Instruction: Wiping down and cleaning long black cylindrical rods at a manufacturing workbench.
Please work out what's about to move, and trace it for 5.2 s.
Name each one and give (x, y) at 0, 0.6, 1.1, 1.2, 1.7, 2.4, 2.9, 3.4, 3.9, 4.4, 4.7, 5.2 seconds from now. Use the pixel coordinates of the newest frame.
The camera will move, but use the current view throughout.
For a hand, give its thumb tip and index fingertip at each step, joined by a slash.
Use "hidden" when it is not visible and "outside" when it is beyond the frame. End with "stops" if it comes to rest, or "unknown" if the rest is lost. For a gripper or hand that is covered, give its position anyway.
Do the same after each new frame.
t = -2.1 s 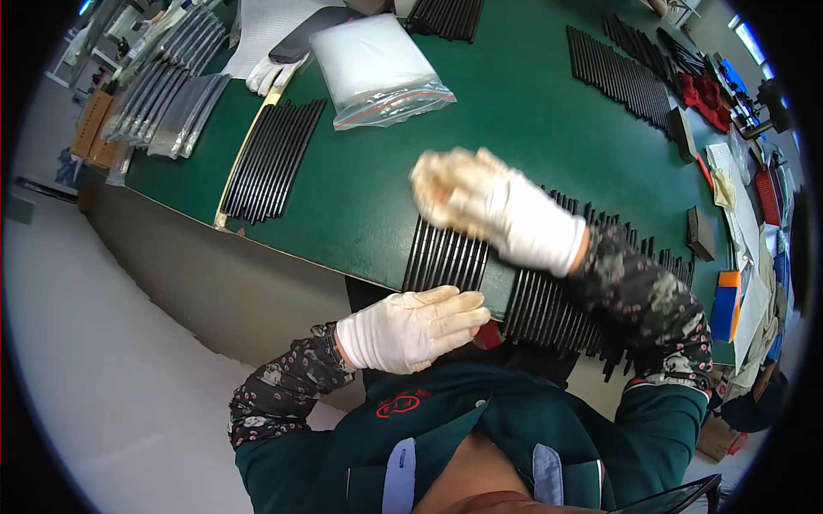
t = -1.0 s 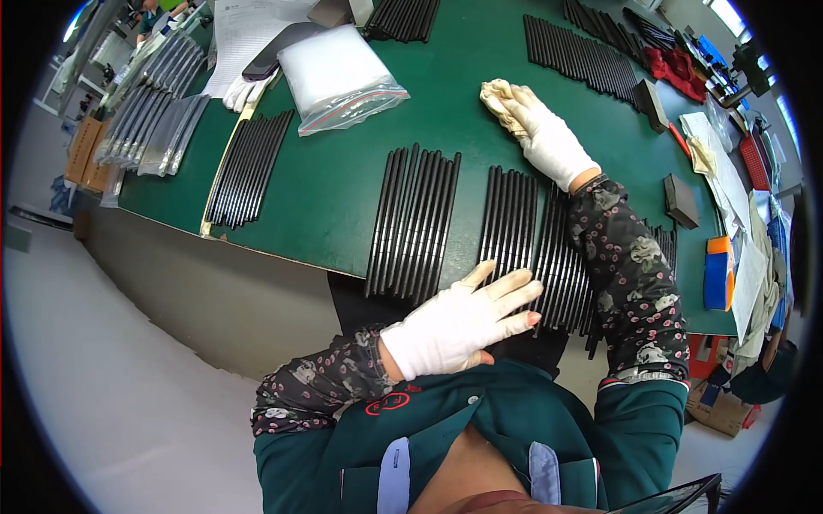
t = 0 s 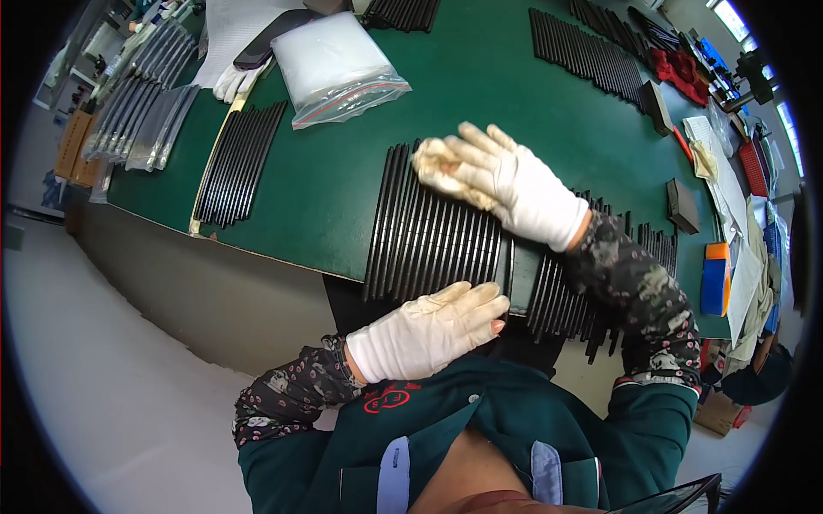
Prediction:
beige wiping cloth: (444, 171) (410, 215) (555, 114) (551, 115) (444, 81) (406, 129) (376, 216) (527, 112) (527, 111) (527, 112) (532, 114) (473, 131)
bunch of black rods: (404, 222) (402, 225) (400, 217) (405, 206) (409, 204) (407, 215) (403, 216) (400, 218) (401, 222) (395, 218) (387, 216) (374, 221)
bunch of black rods: (469, 238) (467, 244) (461, 222) (470, 238) (473, 235) (470, 235) (468, 249) (463, 230) (471, 237) (464, 233) (458, 233) (458, 228)
left hand: (471, 344)/(498, 323) (464, 345)/(497, 324) (501, 332)/(548, 272) (461, 294)/(492, 219) (453, 334)/(457, 268) (441, 320)/(456, 261) (431, 325)/(458, 269) (454, 336)/(487, 267) (480, 333)/(491, 276) (451, 335)/(488, 288) (438, 346)/(477, 290) (478, 321)/(495, 307)
right hand: (466, 197)/(435, 163) (452, 239)/(405, 214) (565, 131)/(554, 94) (564, 140)/(553, 109) (445, 83)/(433, 70) (415, 138)/(389, 121) (418, 223)/(382, 211) (551, 135)/(531, 109) (556, 138)/(533, 109) (556, 139)/(532, 111) (559, 135)/(540, 111) (478, 128)/(476, 126)

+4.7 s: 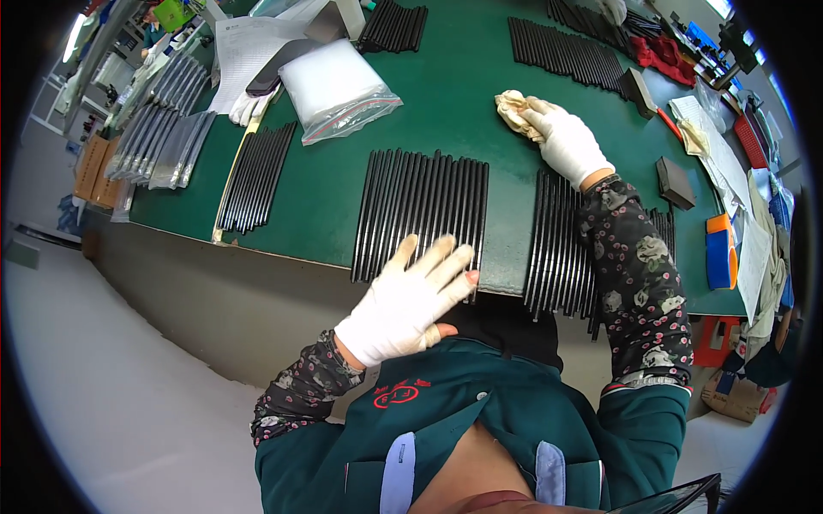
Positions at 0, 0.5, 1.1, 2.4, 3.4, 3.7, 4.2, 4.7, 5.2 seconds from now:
beige wiping cloth: (517, 113) (460, 133) (418, 217) (408, 205) (531, 115) (482, 260) (488, 142) (491, 131) (486, 148)
bunch of black rods: (550, 244) (550, 244) (550, 244) (550, 244) (518, 226) (505, 220) (506, 229) stops
left hand: (444, 337)/(475, 277) (479, 307)/(492, 290) (476, 316)/(480, 303) (478, 310)/(481, 299) (496, 353)/(541, 298) (502, 349)/(527, 311) (496, 348)/(537, 303) (491, 347)/(532, 294) (487, 318)/(520, 265)
right hand: (545, 129)/(524, 110) (464, 130)/(463, 128) (424, 219)/(424, 229) (428, 216)/(406, 198) (544, 121)/(530, 100) (489, 257)/(475, 261) (501, 158)/(488, 139) (504, 140)/(479, 123) (500, 163)/(474, 146)

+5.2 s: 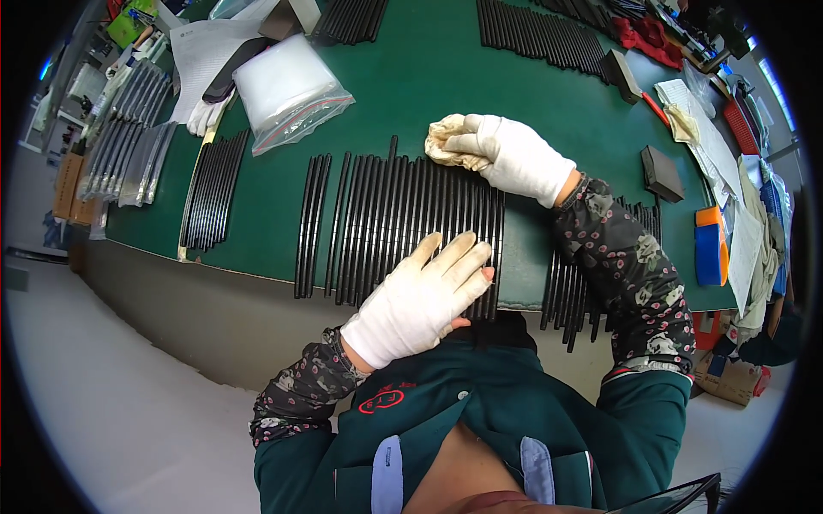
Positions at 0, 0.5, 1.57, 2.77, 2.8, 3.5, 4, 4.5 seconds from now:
beige wiping cloth: (450, 143) (450, 198) (468, 92) (438, 200) (433, 234) (510, 125) (604, 144) (594, 157)
bunch of black rods: (566, 283) (566, 283) (566, 283) (566, 283) (566, 283) (566, 283) (566, 251) (530, 240)
left hand: (457, 325)/(489, 271) (486, 341)/(512, 314) (490, 343)/(519, 314) (472, 332)/(499, 304) (470, 336)/(495, 309) (451, 352)/(488, 310) (555, 359)/(594, 308) (522, 348)/(559, 291)
right hand: (467, 159)/(437, 142) (471, 220)/(461, 211) (483, 99)/(467, 89) (435, 220)/(426, 215) (439, 246)/(430, 238) (516, 134)/(494, 108) (608, 142)/(601, 120) (597, 156)/(589, 136)

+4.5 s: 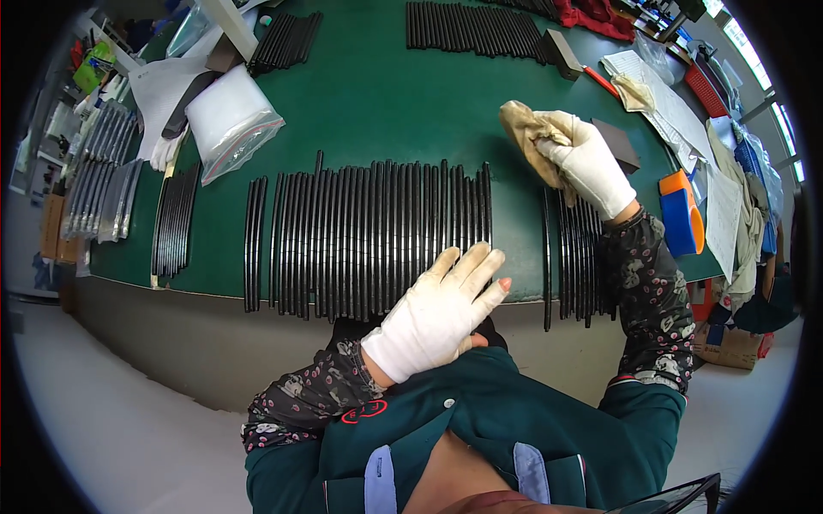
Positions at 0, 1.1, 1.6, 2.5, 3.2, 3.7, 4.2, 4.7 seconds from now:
beige wiping cloth: (532, 140) (420, 188) (408, 275) (379, 185) (418, 181) (392, 240) (321, 243) (441, 224)
bunch of black rods: (342, 242) (342, 242) (342, 242) (342, 242) (342, 242) (342, 242) (321, 243) (313, 243)
bunch of black rods: (403, 238) (403, 238) (403, 238) (403, 238) (403, 238) (408, 238) (377, 240) (368, 239)
bunch of black rods: (463, 234) (461, 246) (466, 223) (470, 250) (467, 247) (465, 235) (465, 235) (458, 240)
left hand: (478, 345)/(507, 283) (474, 342)/(503, 308) (481, 339)/(507, 306) (484, 338)/(509, 307) (467, 352)/(508, 309) (313, 285)/(290, 218) (264, 282)/(252, 211) (261, 277)/(250, 211)
right hand: (534, 139)/(525, 119) (425, 217)/(405, 201) (400, 281)/(395, 270) (376, 219)/(367, 205) (428, 195)/(404, 176) (399, 261)/(371, 247) (321, 264)/(318, 250) (435, 245)/(427, 231)

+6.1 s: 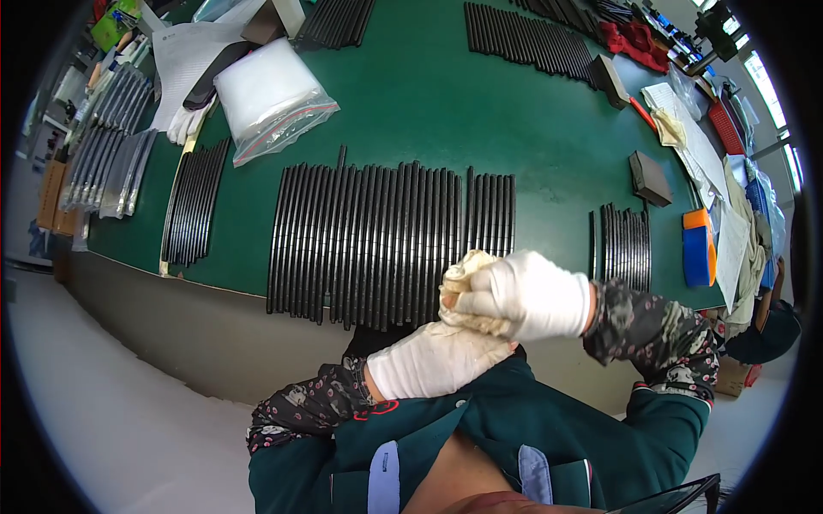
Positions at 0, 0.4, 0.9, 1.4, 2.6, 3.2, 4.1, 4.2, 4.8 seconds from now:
beige wiping cloth: (467, 293) (465, 284) (631, 164) (660, 238) (635, 266) (598, 273) (540, 276) (538, 276) (512, 211)
bunch of black rods: (622, 254) (622, 254) (622, 254) (621, 273) (561, 263) (558, 256) (550, 241) (551, 241) (551, 266)
left hand: (489, 357)/(510, 338) (479, 363)/(509, 337) (499, 381)/(546, 341) (574, 361)/(612, 327) (588, 367)/(614, 330) (555, 369)/(590, 331) (536, 375)/(582, 341) (537, 374)/(581, 343) (528, 366)/(580, 343)
right hand: (468, 304)/(457, 296) (457, 296)/(447, 280) (625, 151)/(620, 131) (660, 228)/(661, 212) (634, 241)/(628, 240) (592, 290)/(594, 277) (536, 286)/(530, 275) (534, 306)/(529, 290) (509, 242)/(502, 232)

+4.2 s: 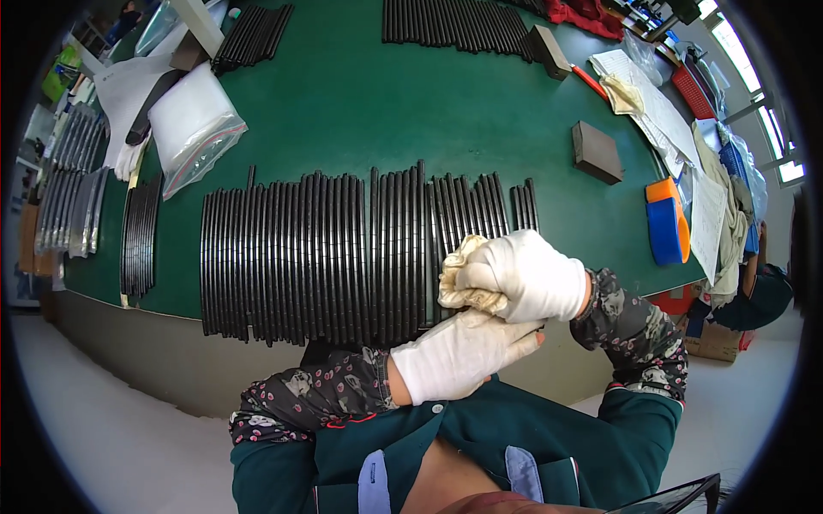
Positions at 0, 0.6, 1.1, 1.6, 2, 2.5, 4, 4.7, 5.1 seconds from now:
beige wiping cloth: (465, 274) (428, 209) (443, 116) (569, 183) (567, 223) (508, 336) (573, 228) (475, 259) (462, 279)
bunch of black rods: (481, 234) (485, 261) (485, 244) (487, 251) (487, 272) (485, 273) (492, 270) (481, 268) (489, 264)
left hand: (486, 374)/(532, 338) (475, 366)/(530, 339) (478, 363)/(530, 334) (474, 362)/(517, 340) (487, 230)/(528, 205) (512, 230)/(531, 213) (508, 217)/(546, 188) (504, 216)/(531, 190) (506, 215)/(533, 190)
right hand: (463, 307)/(457, 290) (428, 241)/(418, 232) (435, 130)/(423, 111) (569, 179)/(569, 157) (565, 237)/(569, 220) (511, 349)/(504, 341) (560, 269)/(565, 224) (492, 291)/(480, 267) (478, 315)/(454, 297)

